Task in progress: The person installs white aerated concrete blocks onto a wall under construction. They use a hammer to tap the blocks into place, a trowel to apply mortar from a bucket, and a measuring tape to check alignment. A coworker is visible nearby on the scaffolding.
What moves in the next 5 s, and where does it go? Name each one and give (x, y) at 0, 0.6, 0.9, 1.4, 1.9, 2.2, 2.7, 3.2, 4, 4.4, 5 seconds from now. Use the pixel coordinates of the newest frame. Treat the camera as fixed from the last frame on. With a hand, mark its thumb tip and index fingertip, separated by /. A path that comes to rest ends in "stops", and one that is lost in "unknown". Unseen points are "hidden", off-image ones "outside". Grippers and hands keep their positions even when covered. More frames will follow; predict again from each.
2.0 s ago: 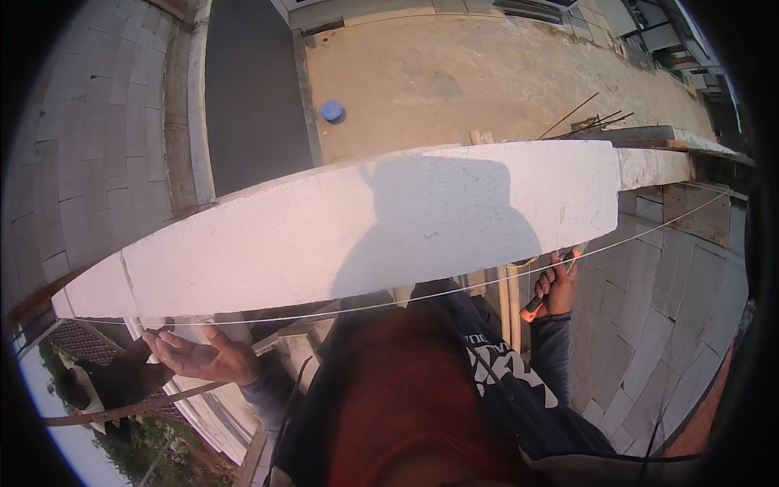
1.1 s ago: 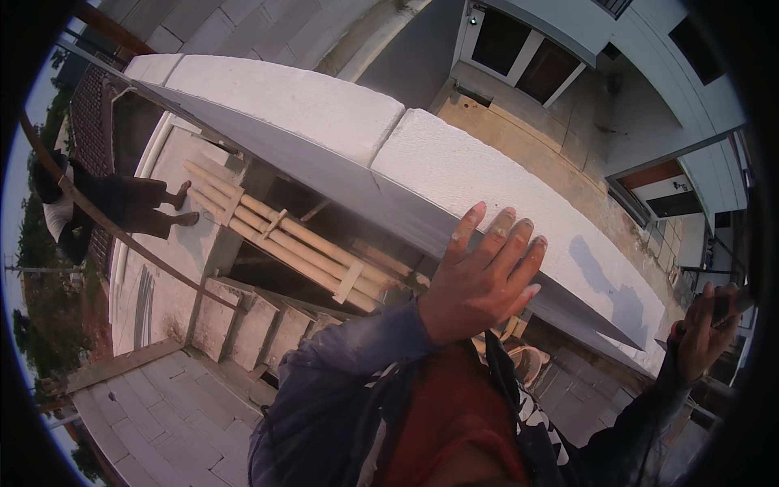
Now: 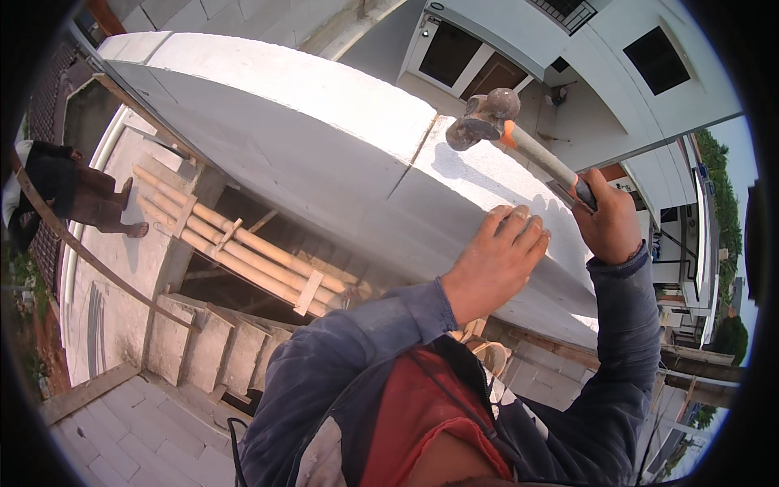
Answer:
hammer with orange and black handle: (533, 151) (647, 422) (601, 428) (595, 342) (569, 338) (589, 344) (571, 333) (583, 343) (590, 247) (565, 239) (590, 257)
left hand: (526, 273)/(545, 234) (530, 281)/(558, 237) (566, 288)/(595, 260) (555, 277)/(585, 257) (564, 285)/(601, 254) (567, 287)/(610, 258) (563, 283)/(609, 256) (559, 291)/(603, 254) (496, 298)/(505, 286) (447, 298)/(450, 288) (569, 333)/(579, 331)
right hand: (582, 200)/(584, 185) (652, 402)/(647, 409) (613, 419)/(609, 422) (586, 349)/(590, 349) (561, 350)/(563, 339) (582, 341)/(584, 341) (564, 344)/(567, 339) (576, 344)/(578, 345) (600, 270)/(608, 250) (581, 264)/(589, 244) (513, 355)/(520, 345)

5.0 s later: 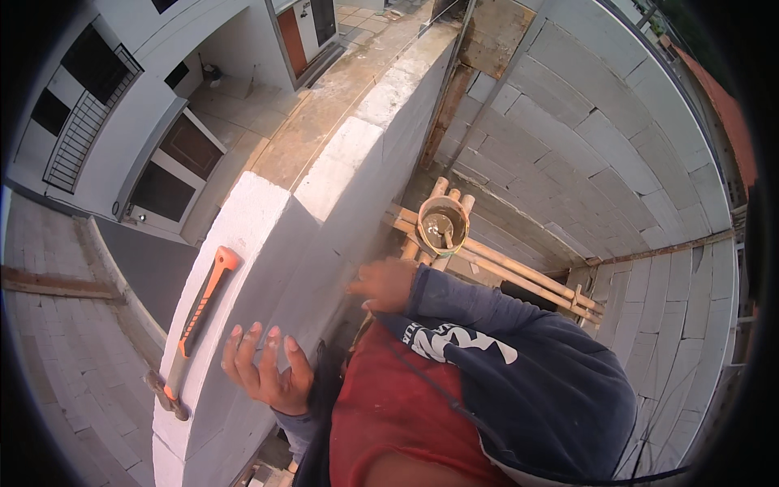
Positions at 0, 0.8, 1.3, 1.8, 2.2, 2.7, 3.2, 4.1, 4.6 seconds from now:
white tape measure: hidden hidden hidden hidden hidden hidden (484, 217) (402, 212) (257, 99)
left hand: (282, 339)/(274, 331) (442, 107)/(440, 95) (363, 275)/(364, 281) (453, 236)/(458, 205) (439, 252)/(441, 239) (413, 238)/(418, 232) (402, 262)/(406, 250) (411, 216)/(406, 186) (265, 111)/(264, 95)
right hand: (368, 307)/(361, 290) (466, 170)/(466, 169) (551, 272)/(547, 275) (484, 241)/(485, 226) (468, 253)/(467, 246) (453, 247)/(450, 240) (496, 213)/(483, 202) (413, 207)/(410, 207) (476, 104)/(472, 92)

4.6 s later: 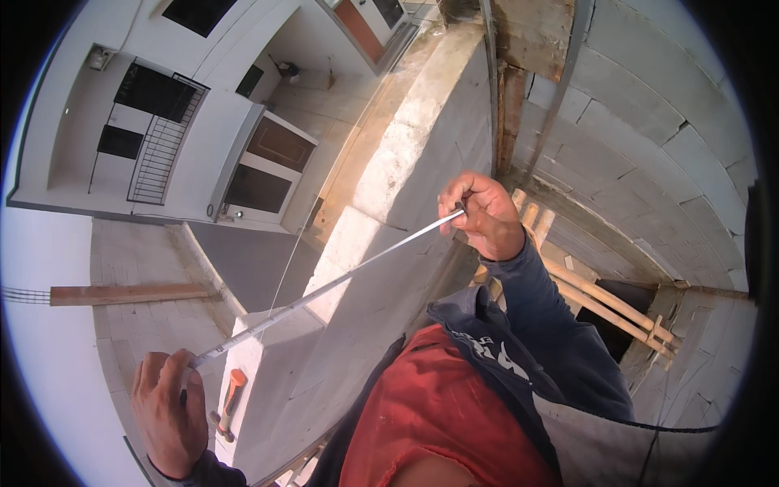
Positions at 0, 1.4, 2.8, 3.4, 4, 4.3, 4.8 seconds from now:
white tape measure: (183, 371) outside (168, 408) (187, 401) (295, 406) (366, 354) (374, 345)
left hand: (190, 375)/(186, 359) outside (175, 411)/(169, 402) (195, 419)/(201, 414) (298, 409)/(304, 399) (378, 340)/(380, 341) (385, 332)/(387, 335)
right hand: (448, 230)/(446, 205) (510, 272)/(516, 258) outside outside outside outside outside

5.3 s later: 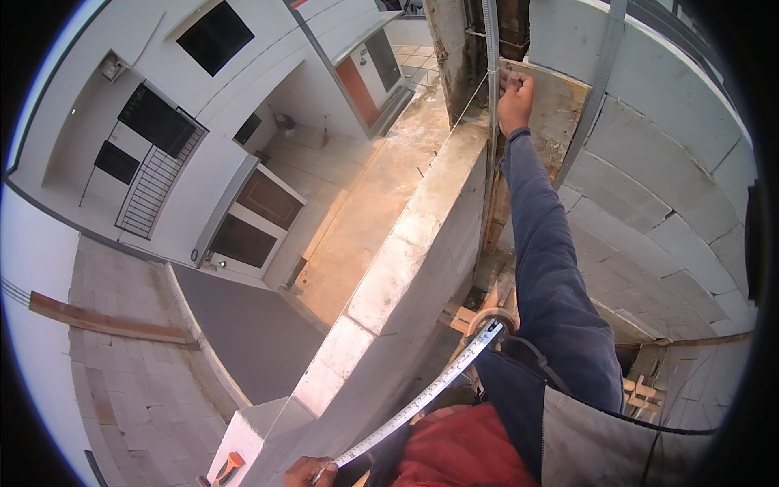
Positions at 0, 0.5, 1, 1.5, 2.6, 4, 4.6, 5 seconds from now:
white tape measure: (316, 475) (301, 466) (222, 461) (140, 301) (345, 92) (312, 70) (304, 64) (313, 69)
left hand: (325, 473)/(326, 469) (302, 469)/(305, 466) (211, 455)/(214, 449) (155, 286)/(150, 289) (351, 87)/(350, 84) (310, 76)/(315, 69) (307, 68)/(317, 64) (320, 75)/(321, 74)
right hand: (509, 71)/(507, 74) (480, 70)/(491, 76) (482, 71)/(483, 63) (481, 68)/(480, 64) (485, 63)/(482, 60) (473, 76)/(481, 66) stops

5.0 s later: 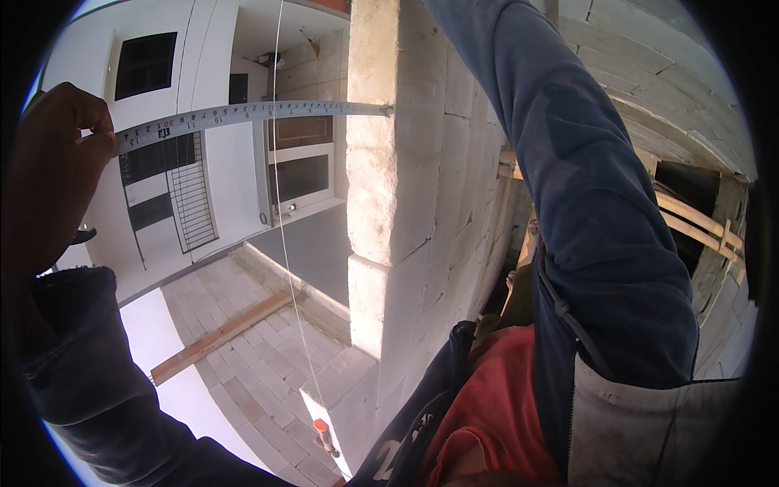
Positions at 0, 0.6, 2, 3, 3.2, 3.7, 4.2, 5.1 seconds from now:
white tape measure: (90, 146) (98, 289) (348, 323) hidden hidden hidden hidden hidden
white string line: (276, 164) (276, 164) (276, 164) outside outside (285, 21) (293, 28) (271, 54)
left hand: (93, 149)/(91, 149) (101, 281)/(104, 284) (413, 245)/(388, 233) outside outside outside outside outside

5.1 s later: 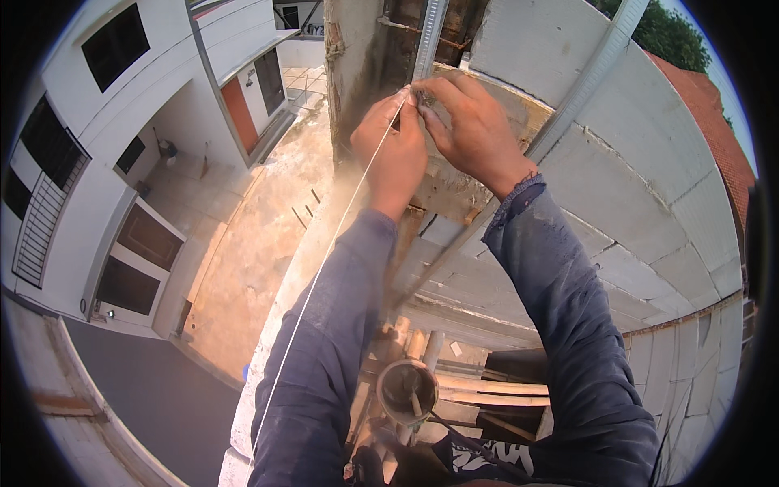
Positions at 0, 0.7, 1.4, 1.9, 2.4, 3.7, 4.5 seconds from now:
white string line: (329, 253) (322, 254) (322, 286) (346, 309) (357, 317) (357, 322) (363, 322)
left hand: (412, 96)/(409, 91) (410, 97)/(408, 92) (427, 105)/(416, 84) stops
right hand: (432, 108)/(427, 86) (469, 96)/(471, 91) (451, 117)/(445, 108) (396, 58)/(392, 60) (392, 53)/(386, 48) (411, 67)/(407, 60) (418, 53)/(401, 43)

